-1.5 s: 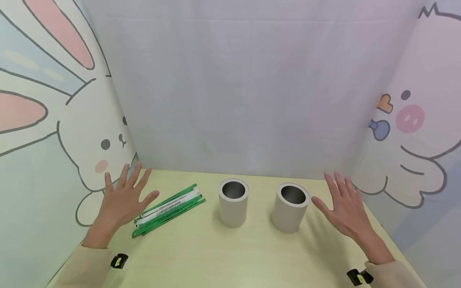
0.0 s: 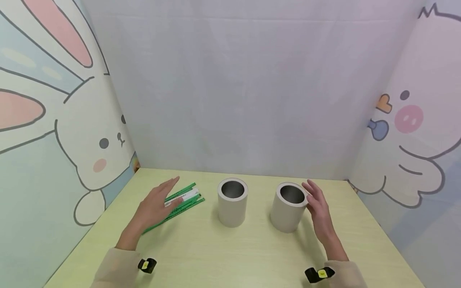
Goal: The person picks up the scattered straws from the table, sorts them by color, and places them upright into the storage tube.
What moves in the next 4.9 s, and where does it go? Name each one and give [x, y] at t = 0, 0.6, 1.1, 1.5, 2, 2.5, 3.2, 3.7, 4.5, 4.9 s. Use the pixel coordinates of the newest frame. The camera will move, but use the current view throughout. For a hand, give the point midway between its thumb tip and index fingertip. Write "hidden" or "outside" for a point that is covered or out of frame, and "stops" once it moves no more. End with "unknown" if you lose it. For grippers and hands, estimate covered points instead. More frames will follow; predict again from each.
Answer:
green wrapped straw: [175, 215] [175, 215] [175, 215] [175, 215] [176, 215] [176, 213] [188, 197] [202, 183] [243, 158] [260, 154]
left hand: [178, 190] [177, 197] [178, 211] [178, 217] [177, 217] [177, 213] [187, 193] [200, 180] [241, 154] [259, 149]

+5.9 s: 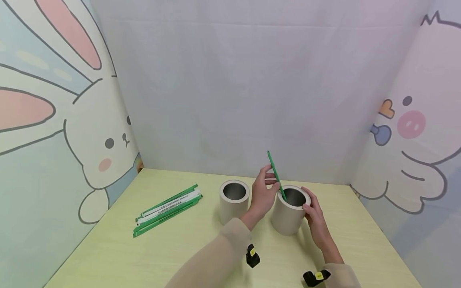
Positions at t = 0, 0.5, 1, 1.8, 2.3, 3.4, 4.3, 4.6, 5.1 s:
green wrapped straw: [279, 182] [284, 190] stops
green wrapped straw: [167, 218] [167, 218] [167, 218] [167, 218] [169, 216] [178, 210] [204, 195] [216, 187] [243, 168]
left hand: [278, 175] [263, 164] [211, 167] [173, 213] [169, 218] [178, 211] [203, 195] [216, 185] [243, 167]

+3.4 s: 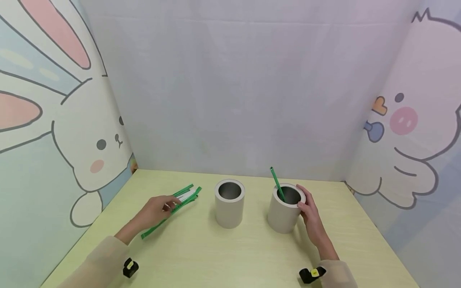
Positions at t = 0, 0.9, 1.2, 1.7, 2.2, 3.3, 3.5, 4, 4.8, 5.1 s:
green wrapped straw: [173, 211] [198, 196] [211, 187] [237, 168] [261, 160] [275, 178] [278, 188] stops
left hand: [173, 211] [198, 195] [211, 185] [238, 166] [262, 157] [276, 174] [276, 176] [265, 169] [199, 176] [180, 196]

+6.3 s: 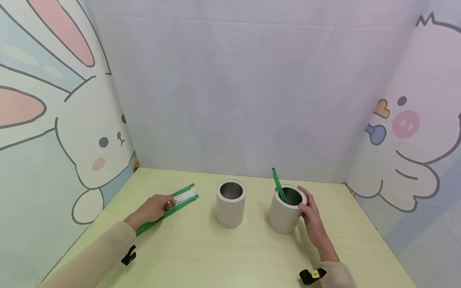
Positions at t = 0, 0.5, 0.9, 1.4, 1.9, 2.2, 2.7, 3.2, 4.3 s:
green wrapped straw: [166, 211] [167, 210] [178, 199] [196, 191] [221, 182] [240, 174] [262, 160] [273, 167] [281, 188]
left hand: [166, 211] [167, 209] [178, 199] [194, 191] [220, 183] [240, 175] [262, 161] [273, 165] [274, 172]

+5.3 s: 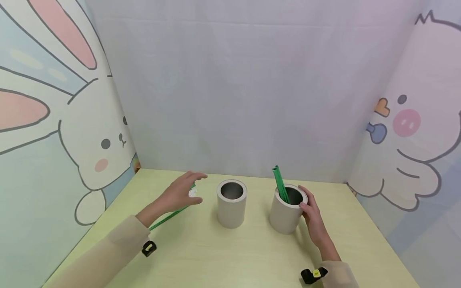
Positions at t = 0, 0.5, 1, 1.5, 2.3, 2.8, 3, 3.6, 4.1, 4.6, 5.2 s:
green wrapped straw: [166, 219] [166, 219] [166, 219] [166, 219] [179, 213] [197, 208] [202, 206] [229, 194] [249, 173] [260, 156] [272, 166]
left hand: [203, 190] [178, 210] [168, 221] [165, 220] [178, 215] [195, 210] [201, 208] [229, 196] [250, 174] [261, 157] [272, 164]

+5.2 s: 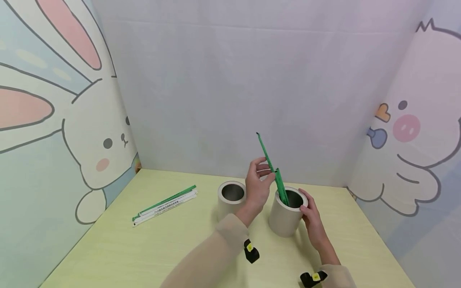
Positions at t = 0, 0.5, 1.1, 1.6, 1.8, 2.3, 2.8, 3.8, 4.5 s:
green wrapped straw: [272, 169] [276, 181] [281, 191] stops
left hand: [272, 166] [276, 180] [269, 173] [236, 171] [218, 174] [182, 186] [170, 195] [165, 200] [162, 196]

